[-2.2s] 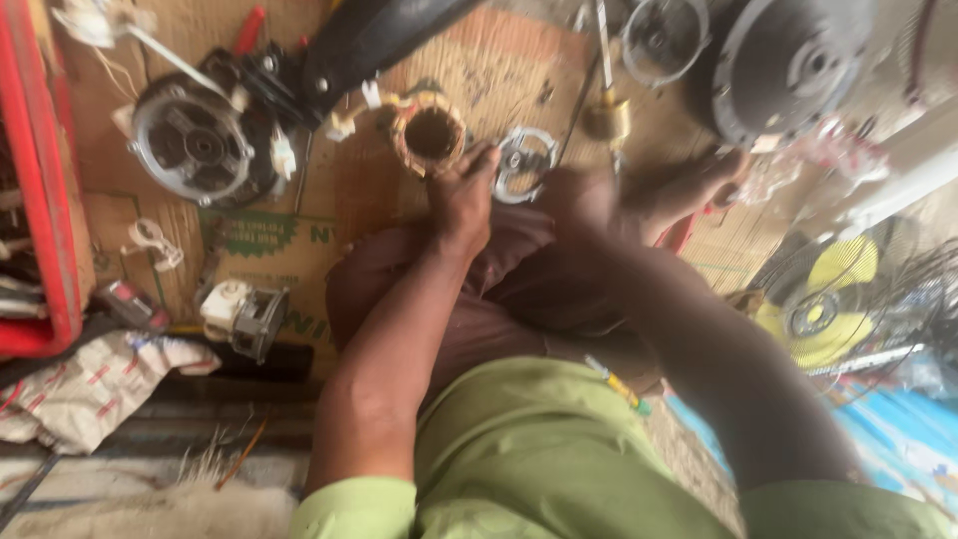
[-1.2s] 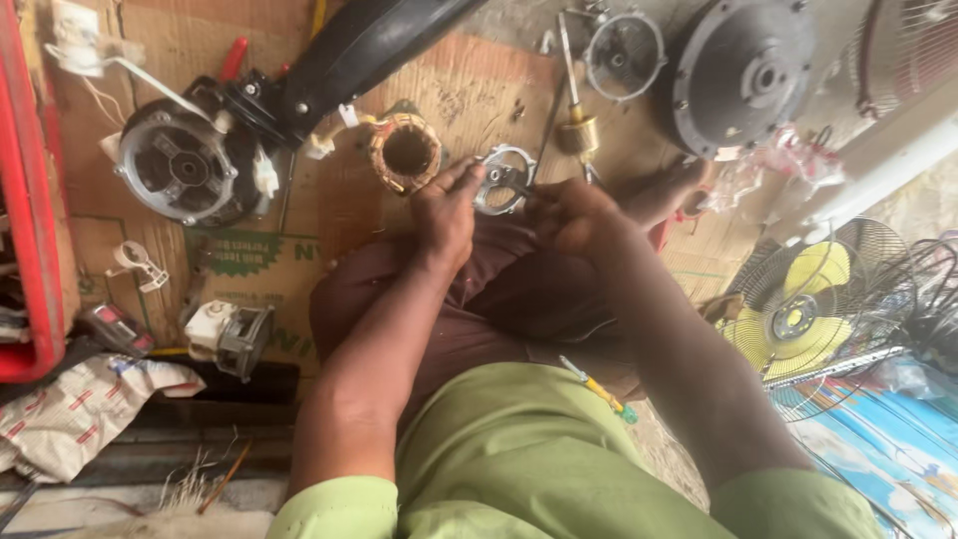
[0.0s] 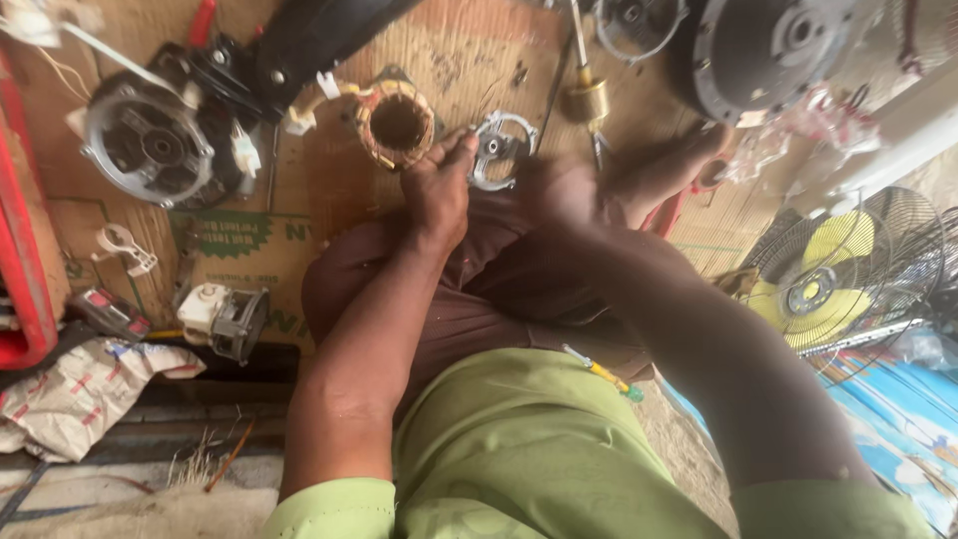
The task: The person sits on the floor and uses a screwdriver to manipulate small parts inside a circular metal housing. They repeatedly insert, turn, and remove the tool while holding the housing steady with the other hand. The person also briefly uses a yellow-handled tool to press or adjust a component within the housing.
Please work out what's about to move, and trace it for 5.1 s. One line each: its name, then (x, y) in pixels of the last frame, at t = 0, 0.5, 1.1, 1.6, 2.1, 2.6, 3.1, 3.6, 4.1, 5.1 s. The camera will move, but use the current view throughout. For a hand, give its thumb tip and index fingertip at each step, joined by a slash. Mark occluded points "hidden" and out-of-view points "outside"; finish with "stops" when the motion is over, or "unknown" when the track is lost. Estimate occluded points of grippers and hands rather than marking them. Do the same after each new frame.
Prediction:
silver circular motor end housing: (501, 150) (505, 138) (581, 211) (507, 167) (504, 153) (494, 132) (489, 153) (490, 158) (491, 164) (502, 163)
small yellow-handled screwdriver: hidden hidden (615, 144) (537, 200) (592, 145) (545, 168) (529, 170) (523, 168) hidden hidden
left hand: (474, 129)/(475, 120) (504, 138)/(495, 98) (544, 229)/(547, 236) (512, 160)/(485, 108) (489, 153)/(461, 110) (484, 126)/(469, 117) (477, 136)/(454, 105) (479, 143)/(464, 119) (482, 161)/(476, 152) (483, 142)/(495, 136)
right hand: (518, 166)/(512, 162) (546, 176)/(541, 178) (608, 153)/(610, 135) (524, 162)/(512, 155) (569, 158)/(568, 138) (535, 174)/(538, 149) (522, 172)/(521, 155) (524, 180)/(512, 161) (510, 147)/(504, 153) (523, 149)/(514, 152)

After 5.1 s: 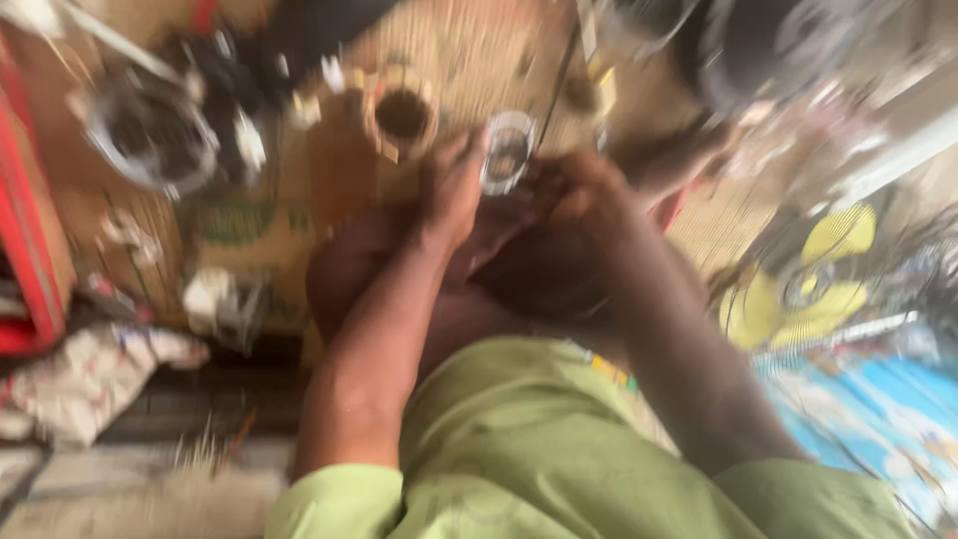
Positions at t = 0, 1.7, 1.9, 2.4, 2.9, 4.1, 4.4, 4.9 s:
silver circular motor end housing: (506, 151) (484, 142) (484, 142) (484, 142) (492, 129) (503, 139) stops
long yellow screwdriver with green handle: (611, 370) (611, 370) (611, 370) (642, 364) (769, 262) (643, 264) (680, 273) (617, 260)
left hand: (487, 129)/(499, 123) (452, 143)/(448, 121) (424, 149)/(429, 126) (451, 174)/(451, 142) (480, 124)/(438, 106) (478, 128)/(468, 121) (476, 121)/(471, 113) (477, 144)/(474, 111)
right hand: (528, 137)/(519, 139) (680, 174)/(675, 160) (662, 316)/(671, 297) (663, 357)/(650, 321) (738, 341)/(723, 311) (677, 330)/(673, 293) (670, 322)/(667, 298) (629, 356)/(624, 326)

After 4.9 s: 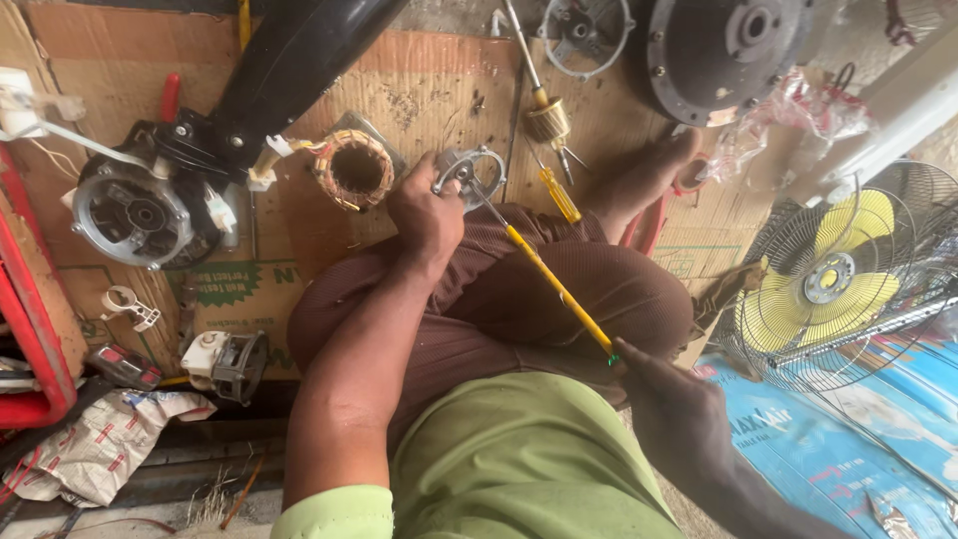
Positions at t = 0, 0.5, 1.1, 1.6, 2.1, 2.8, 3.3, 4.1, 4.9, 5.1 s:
silver circular motor end housing: (472, 177) (462, 169) (467, 172) (467, 182) (463, 189) (459, 180) (462, 183) (454, 180) stops
long yellow screwdriver with green handle: (560, 289) (559, 268) (561, 264) (549, 296) (536, 318) (548, 279) (536, 301) (561, 282) (541, 299) (547, 283)
left hand: (453, 179)/(445, 149) (457, 152)/(433, 134) (464, 158)/(434, 118) (455, 187)/(442, 162) (442, 207)/(434, 183) (430, 166)/(419, 139) (439, 186)/(427, 158) (435, 173)/(407, 127) (431, 195)/(413, 163) (434, 175)/(415, 141)
right hand: (625, 376)/(617, 345) (625, 320)/(609, 303) (627, 323)/(618, 301) (614, 393)/(610, 357) (604, 412)/(597, 393) (612, 350)/(598, 323) (588, 387)/(584, 360) (615, 356)/(614, 316) (617, 368)/(595, 375) (608, 351)/(588, 330)

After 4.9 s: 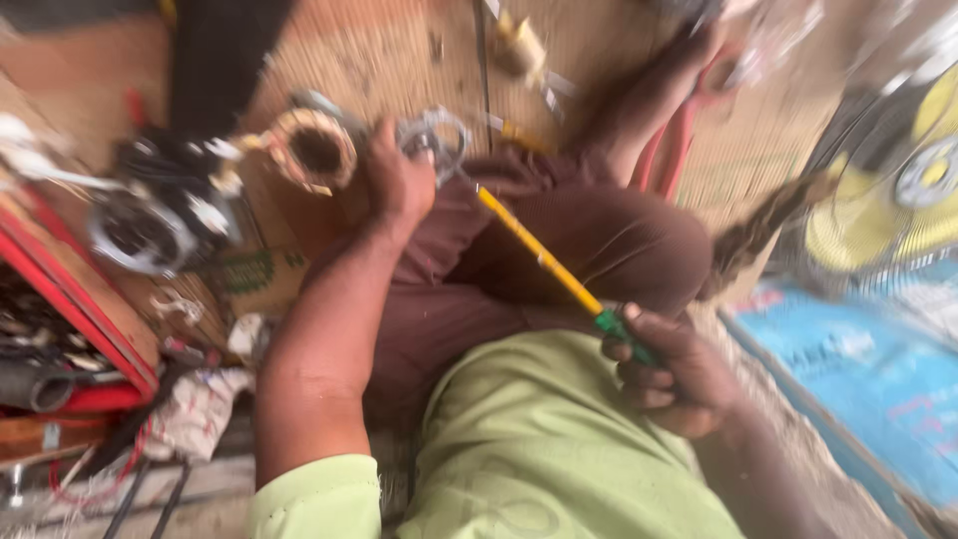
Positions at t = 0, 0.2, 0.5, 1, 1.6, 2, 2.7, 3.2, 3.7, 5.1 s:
silver circular motor end housing: (434, 144) (430, 128) (434, 126) (442, 153) (429, 121) (441, 138) (430, 132) (443, 130) (441, 140) (417, 263)
long yellow screwdriver with green handle: (540, 252) (542, 229) (547, 236) (538, 273) (541, 223) (535, 254) (535, 237) (535, 250) (545, 254) (549, 231)
left hand: (429, 149)/(403, 119) (428, 127)/(400, 93) (431, 131)/(403, 95) (429, 162)/(415, 136) (423, 121)/(392, 81) (431, 143)/(411, 114) (423, 136)/(402, 105) (428, 138)/(405, 104) (430, 147)/(412, 121) (386, 290)/(424, 285)
right hand: (635, 314)/(612, 323) (624, 297)/(604, 275) (622, 320)/(616, 288) (611, 353)/(606, 331) (621, 300)/(618, 257) (598, 334)/(596, 306) (620, 300)/(597, 281) (592, 332)/(593, 302) (631, 315)/(609, 315) (638, 283)/(617, 251)

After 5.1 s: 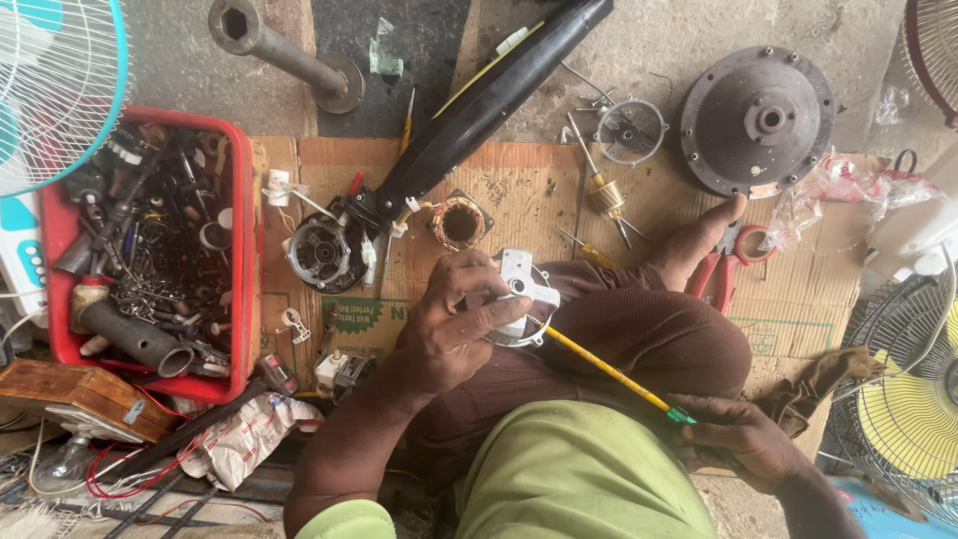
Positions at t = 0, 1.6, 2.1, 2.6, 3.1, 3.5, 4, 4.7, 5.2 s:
silver circular motor end housing: (521, 301) (576, 213) (568, 206) (582, 219) (573, 230) (570, 237) stops
long yellow screwdriver with green handle: (606, 367) hidden hidden (724, 288) (690, 322) (660, 327) (664, 329) (675, 310) (652, 316)
left hand: (485, 327)/(528, 306) (583, 205)/(571, 197) (582, 197)/(577, 189) (587, 207)/(588, 201) (571, 240)/(556, 205) (565, 253)/(555, 208) (563, 257)/(550, 213) stops

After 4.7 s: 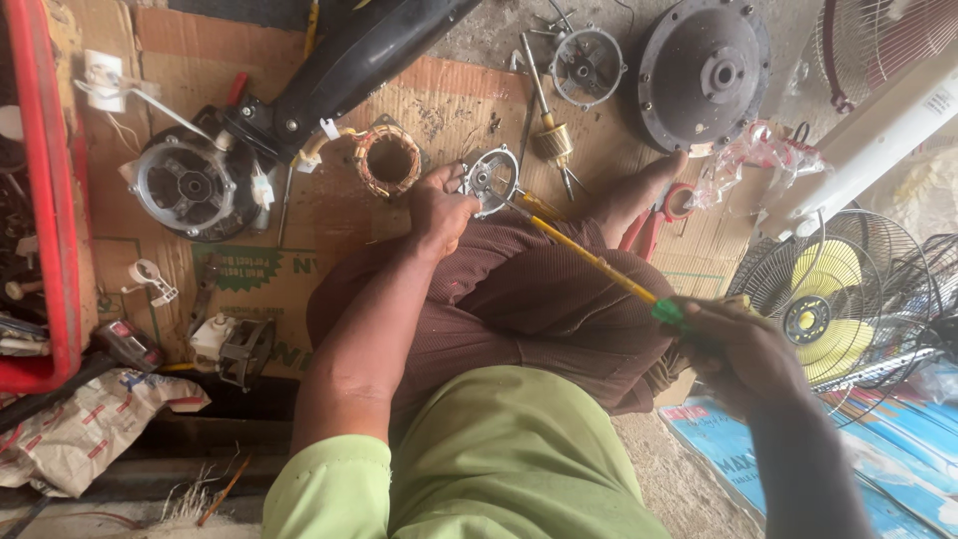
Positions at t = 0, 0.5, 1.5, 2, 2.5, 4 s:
silver circular motor end housing: (491, 181) (487, 180) (473, 206) (463, 221) (456, 193) (450, 218)
long yellow screwdriver with green handle: (596, 260) (576, 266) (538, 311) (535, 338) (549, 287) (524, 319)
left hand: (482, 196)/(467, 152) (481, 196)/(473, 154) (466, 223)/(469, 185) (458, 236)/(446, 198) (446, 221)/(435, 174) (441, 230)/(437, 193)
right hand: (691, 311)/(671, 302) (654, 348)/(642, 327) (587, 398)/(585, 371) (607, 409)/(587, 406) (607, 365)/(604, 336) (577, 398)/(577, 378)

